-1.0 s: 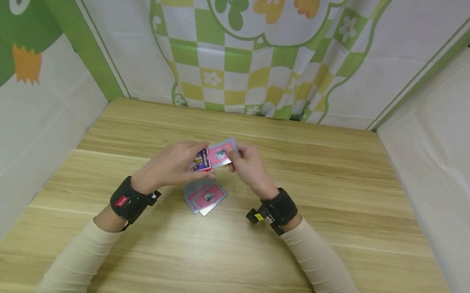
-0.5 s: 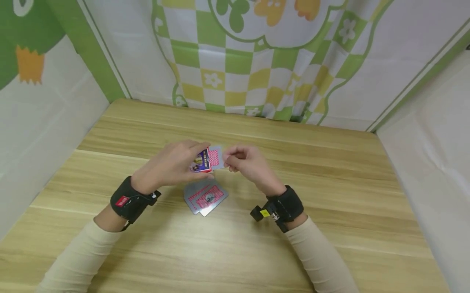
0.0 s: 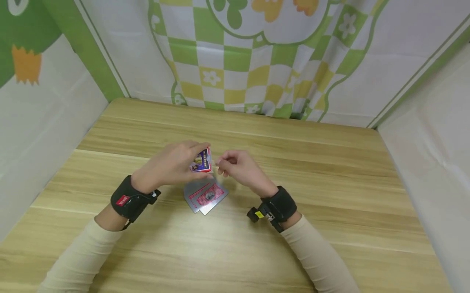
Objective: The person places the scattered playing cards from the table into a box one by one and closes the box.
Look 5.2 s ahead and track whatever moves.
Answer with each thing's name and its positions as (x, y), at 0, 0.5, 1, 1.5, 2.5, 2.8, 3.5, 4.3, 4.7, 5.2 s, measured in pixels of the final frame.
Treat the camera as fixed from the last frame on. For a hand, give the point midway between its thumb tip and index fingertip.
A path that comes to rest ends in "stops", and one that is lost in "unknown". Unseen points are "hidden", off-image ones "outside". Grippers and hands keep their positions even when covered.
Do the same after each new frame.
red-backed playing card: (211, 197) (209, 197) (210, 194) (230, 161) (217, 158) (216, 158) hidden hidden hidden hidden
red-backed playing card: hidden hidden hidden (204, 195) (204, 195) (204, 195) (204, 195) (204, 196) (213, 186) (228, 158)
right hand: (211, 167) (213, 196) (215, 188) (230, 152) (217, 157) (216, 158) (212, 170) (216, 193) (219, 176) (234, 152)

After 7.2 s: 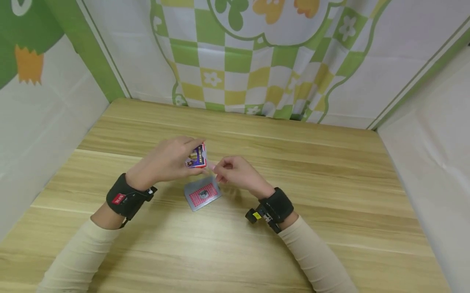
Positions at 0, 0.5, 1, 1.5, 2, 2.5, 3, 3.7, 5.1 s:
red-backed playing card: (203, 195) (203, 195) (208, 198) (227, 162) (228, 157) (227, 159) (228, 159) (226, 155) hidden
right hand: (209, 172) (210, 194) (216, 194) (225, 157) (227, 151) (226, 153) (225, 151) (223, 149) (211, 178)

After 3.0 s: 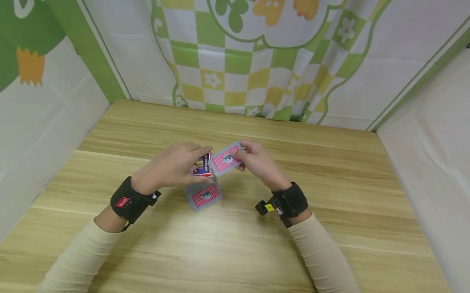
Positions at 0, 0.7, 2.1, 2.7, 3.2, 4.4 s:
purple and red card box: (201, 165) (199, 165) (196, 158) (196, 158) (195, 157) (199, 163)
red-backed playing card: (206, 196) (206, 196) (206, 196) (207, 197) (226, 168) (218, 159)
left hand: (206, 166) (205, 165) (201, 159) (200, 158) (198, 158) (205, 164)
right hand: (225, 152) (223, 149) (211, 178) (216, 195) (225, 164) (215, 158)

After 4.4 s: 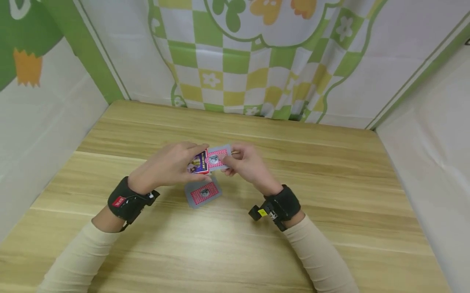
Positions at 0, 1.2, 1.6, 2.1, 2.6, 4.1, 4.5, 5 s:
red-backed playing card: (205, 193) (205, 193) (204, 193) (206, 195) (222, 164) (214, 161) (215, 165) hidden
right hand: (214, 158) (209, 166) (210, 188) (211, 194) (220, 168) (213, 164) (211, 166) (210, 181)

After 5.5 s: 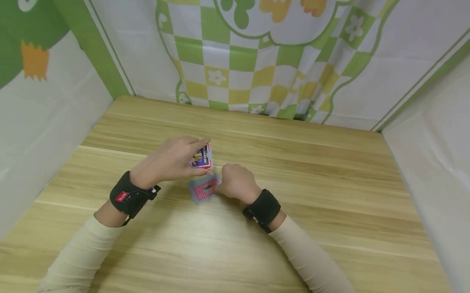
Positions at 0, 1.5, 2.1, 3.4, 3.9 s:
red-backed playing card: (207, 189) (229, 159) (219, 161) hidden hidden
red-backed playing card: hidden (206, 187) (206, 187) (220, 186) (233, 173)
right hand: (213, 189) (225, 157) (220, 161) (225, 183) (237, 171)

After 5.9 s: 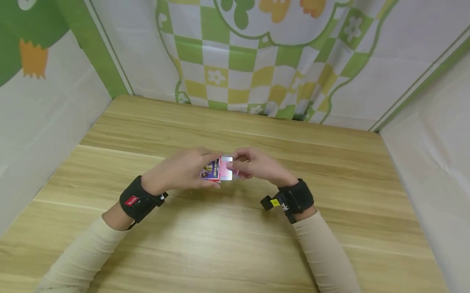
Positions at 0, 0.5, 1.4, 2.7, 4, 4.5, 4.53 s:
purple and red card box: (209, 170) (209, 169) (206, 166) (208, 165) (209, 148) stops
red-backed playing card: (235, 170) (235, 170) (238, 176) (223, 160) hidden hidden hidden
left hand: (216, 172) (214, 169) (210, 167) (212, 166) (212, 147) stops
right hand: (222, 167) (224, 163) (237, 169) (222, 156) (220, 148) (220, 143) (220, 143)

